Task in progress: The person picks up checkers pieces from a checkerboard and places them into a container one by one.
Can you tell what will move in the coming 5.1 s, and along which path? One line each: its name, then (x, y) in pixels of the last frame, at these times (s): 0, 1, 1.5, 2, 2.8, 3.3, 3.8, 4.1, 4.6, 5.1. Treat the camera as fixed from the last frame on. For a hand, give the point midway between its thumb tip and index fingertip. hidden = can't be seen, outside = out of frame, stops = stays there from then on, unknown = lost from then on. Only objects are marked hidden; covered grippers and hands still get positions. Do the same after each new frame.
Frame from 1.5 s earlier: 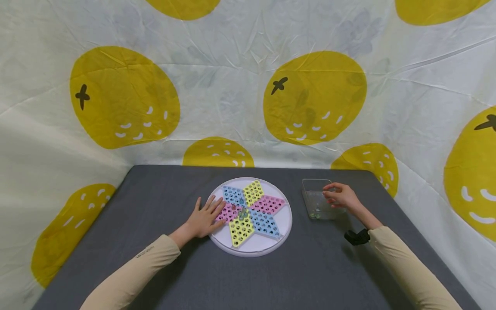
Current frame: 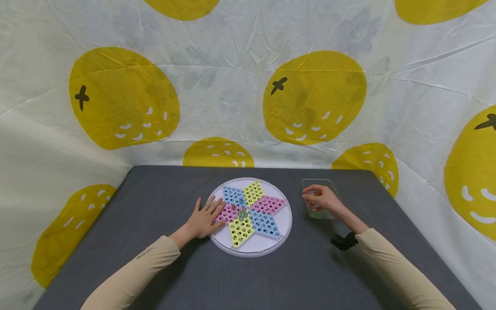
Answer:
right hand: (309, 196) (287, 199) (278, 201) (267, 202) (254, 209) (250, 215) (250, 217) (251, 217) (251, 216) (254, 214)

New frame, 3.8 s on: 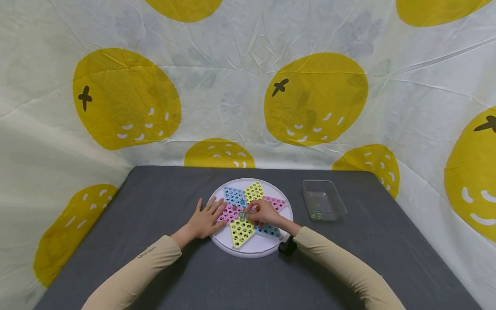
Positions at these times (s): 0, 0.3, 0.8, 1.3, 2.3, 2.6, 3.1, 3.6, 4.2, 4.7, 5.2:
green glass marble: (246, 214) (247, 215) (246, 214) (249, 213) (261, 211) (268, 209) (278, 205) (290, 202) (303, 198) (314, 195) (321, 193)
right hand: (251, 218) (252, 218) (252, 217) (255, 215) (268, 214) (274, 210) (284, 207) (296, 203) (309, 199) (320, 196) (328, 193)

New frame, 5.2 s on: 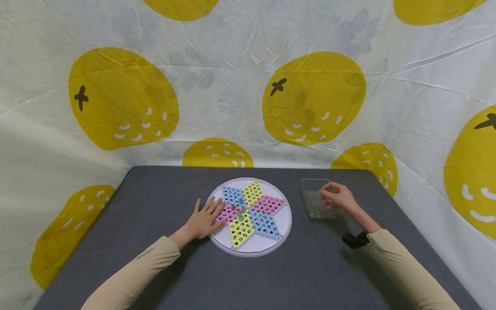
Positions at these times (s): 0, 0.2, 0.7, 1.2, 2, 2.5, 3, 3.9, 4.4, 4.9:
right hand: (327, 192) (327, 192) (330, 193) (330, 194) (330, 193) (329, 192) (323, 191) (309, 193) (299, 195) (291, 197)

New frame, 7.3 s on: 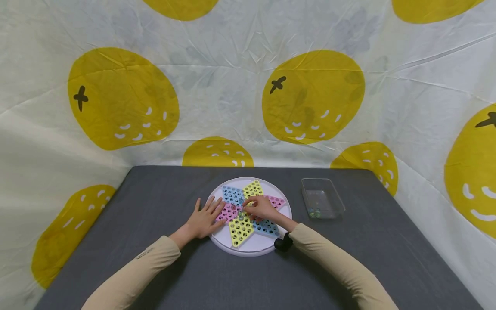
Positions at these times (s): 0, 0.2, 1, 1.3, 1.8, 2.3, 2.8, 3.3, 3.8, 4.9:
green glass marble: (243, 210) (243, 210) (242, 210) (242, 210) (244, 208) (247, 207) (254, 205) (264, 202) (275, 199) (302, 193)
right hand: (247, 210) (246, 211) (246, 212) (247, 211) (248, 209) (251, 210) (259, 207) (269, 203) (281, 201) (308, 194)

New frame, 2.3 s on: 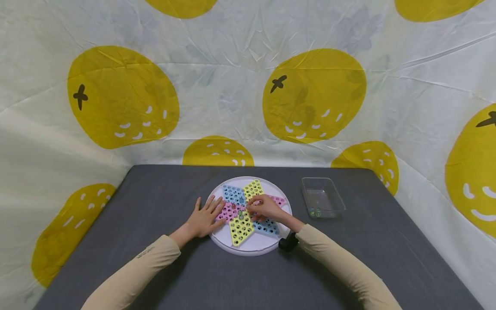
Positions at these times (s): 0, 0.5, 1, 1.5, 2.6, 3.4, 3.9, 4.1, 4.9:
green glass marble: (247, 207) (254, 205) (264, 202) (276, 198) (303, 193) (319, 188) (324, 187) (325, 187) hidden
right hand: (251, 209) (259, 207) (269, 203) (281, 200) (309, 194) (326, 188) (331, 186) stops

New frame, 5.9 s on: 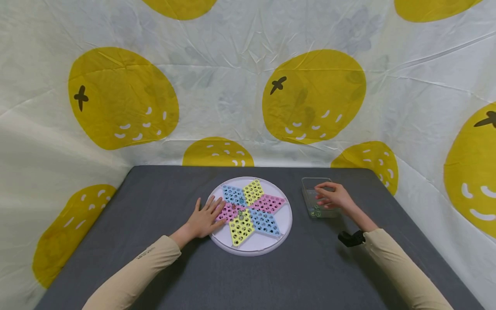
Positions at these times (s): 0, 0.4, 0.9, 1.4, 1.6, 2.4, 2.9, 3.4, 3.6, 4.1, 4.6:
right hand: (322, 189) (313, 193) (300, 196) (283, 199) (276, 200) (256, 203) (250, 209) (246, 213) stops

